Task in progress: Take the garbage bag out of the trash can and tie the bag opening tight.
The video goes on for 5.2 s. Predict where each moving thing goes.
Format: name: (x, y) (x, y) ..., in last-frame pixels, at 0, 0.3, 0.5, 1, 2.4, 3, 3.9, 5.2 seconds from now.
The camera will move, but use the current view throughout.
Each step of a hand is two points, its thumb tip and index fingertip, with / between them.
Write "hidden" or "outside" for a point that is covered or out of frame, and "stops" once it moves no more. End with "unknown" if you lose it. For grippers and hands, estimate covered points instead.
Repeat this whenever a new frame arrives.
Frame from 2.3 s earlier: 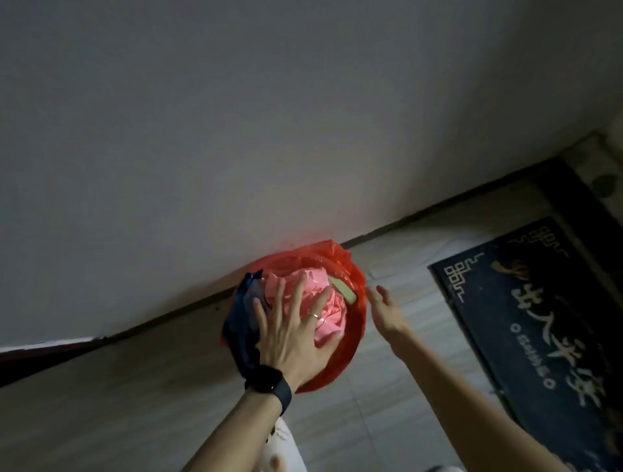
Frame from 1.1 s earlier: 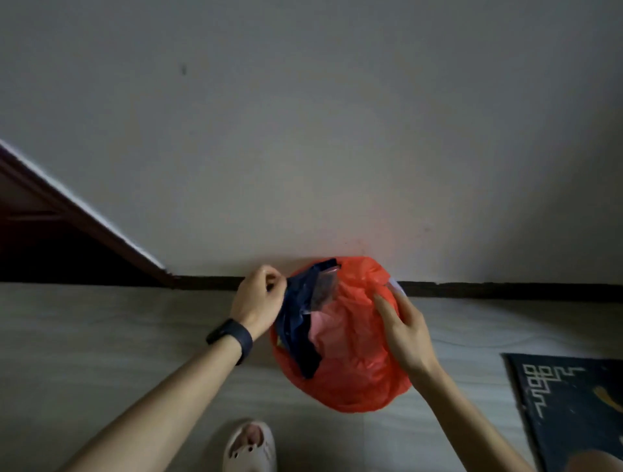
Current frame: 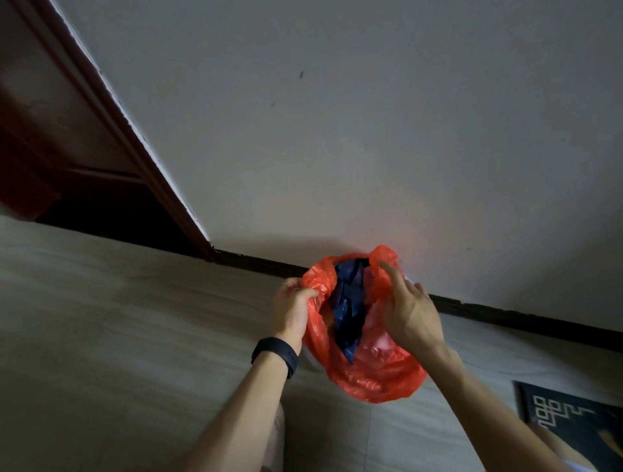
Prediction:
red plastic garbage bag: (362, 329) (344, 317) (330, 320) (330, 309) (300, 290) (315, 230) (150, 302) (203, 336)
left hand: (319, 292)/(313, 288) (293, 282)/(310, 266) (277, 294)/(279, 281) (244, 265)/(257, 260) (231, 246)/(240, 255) (246, 253)/(257, 272) (142, 222)/(153, 227) (178, 289)/(199, 301)
right hand: (394, 300)/(383, 262) (389, 272)/(381, 265) (371, 286)/(389, 268) (422, 271)/(419, 268) (333, 159)/(336, 178) (290, 35)/(287, 55) (138, 245)/(168, 194) (222, 284)/(219, 295)

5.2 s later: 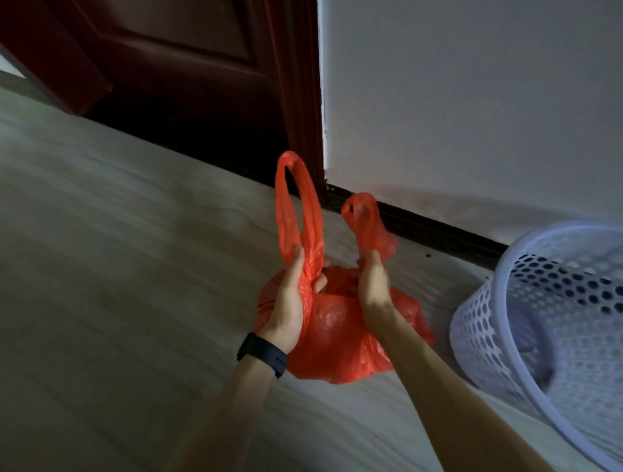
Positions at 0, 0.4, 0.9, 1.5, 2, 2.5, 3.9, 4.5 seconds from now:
red plastic garbage bag: (336, 326) (338, 338) (352, 344) (345, 359) (340, 362) (342, 359) (323, 355) (335, 360)
left hand: (308, 244)/(327, 267) (317, 282)/(319, 270) (346, 316)/(346, 279) (323, 283)/(320, 302) (340, 255)/(336, 248) (297, 284)/(300, 282) (292, 319)/(291, 307) (323, 317)/(315, 328)
right hand: (362, 245)/(345, 258) (340, 283)/(336, 282) (368, 244)/(346, 264) (353, 302)/(367, 293) (356, 295)/(367, 287) (391, 280)/(369, 287) (358, 352)/(355, 339) (347, 303)/(340, 307)

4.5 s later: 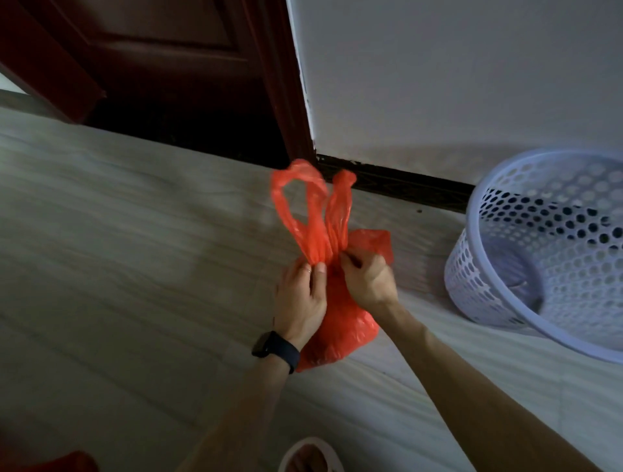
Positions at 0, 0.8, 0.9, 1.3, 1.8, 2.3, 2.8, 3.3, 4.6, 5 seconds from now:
red plastic garbage bag: (338, 302) (339, 306) (341, 306) (325, 300) (329, 300) (337, 299) (338, 302) (332, 304) (345, 314) (342, 313)
left hand: (322, 265)/(317, 278) (319, 270)/(316, 269) (323, 268)/(325, 262) (334, 260)/(333, 267) (334, 254)/(328, 265) (342, 248)/(340, 257) (324, 251)/(323, 257) (315, 260)/(309, 261) (328, 291)/(328, 280) (320, 291)/(319, 281)
right hand: (343, 251)/(338, 258) (332, 230)/(327, 249) (342, 232)/(338, 245) (346, 239)/(334, 254) (337, 267)/(347, 259) (342, 245)/(349, 247) (347, 244)/(349, 243) (353, 246)/(350, 258) (366, 236)/(360, 252) (359, 234)/(347, 255)

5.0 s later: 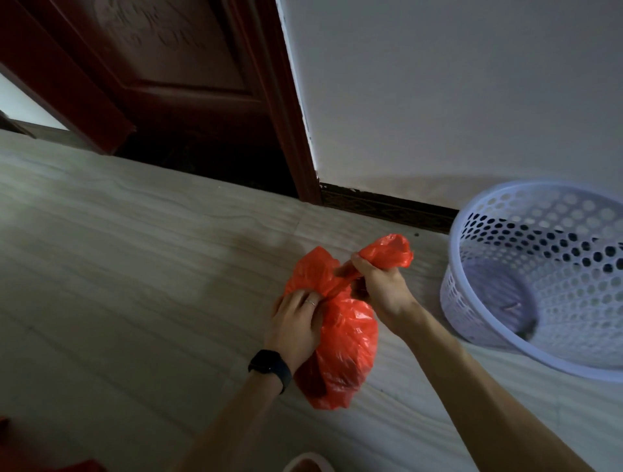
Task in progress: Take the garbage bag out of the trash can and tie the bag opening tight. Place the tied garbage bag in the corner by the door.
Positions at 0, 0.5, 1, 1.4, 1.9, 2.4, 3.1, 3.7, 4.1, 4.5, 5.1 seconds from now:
red plastic garbage bag: (338, 329) (336, 325) (322, 328) outside hidden hidden hidden hidden hidden hidden hidden
left hand: (319, 308)/(318, 300) (343, 326)/(318, 294) (314, 313)/(304, 307) outside unknown
right hand: (352, 257)/(342, 275) (350, 229)/(342, 229) (300, 258)/(283, 242) outside unknown

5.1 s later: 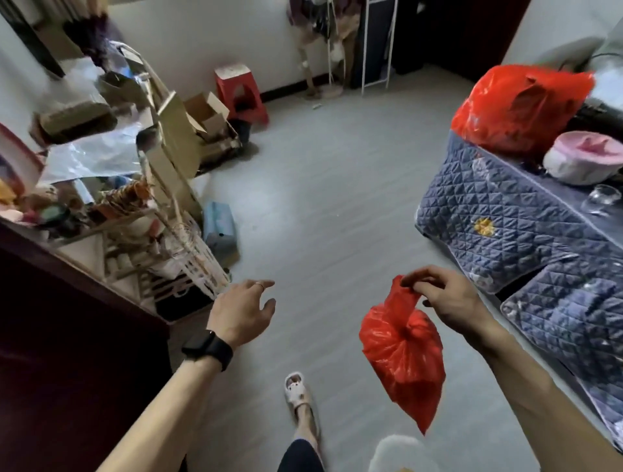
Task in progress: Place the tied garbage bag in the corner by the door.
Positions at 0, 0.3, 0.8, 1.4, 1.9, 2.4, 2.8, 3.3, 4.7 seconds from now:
red plastic garbage bag: (405, 355) (347, 207) (349, 107) (371, 32) outside outside outside outside (531, 59)
left hand: (274, 299)/(273, 279) (269, 190)/(270, 182) (299, 93)/(300, 90) (340, 25)/(342, 24) outside outside outside outside (545, 23)/(554, 10)
right hand: (415, 286)/(402, 282) (379, 181)/(370, 177) (364, 84)/(357, 79) (389, 16)/(388, 13) outside outside outside outside (539, 51)/(538, 54)

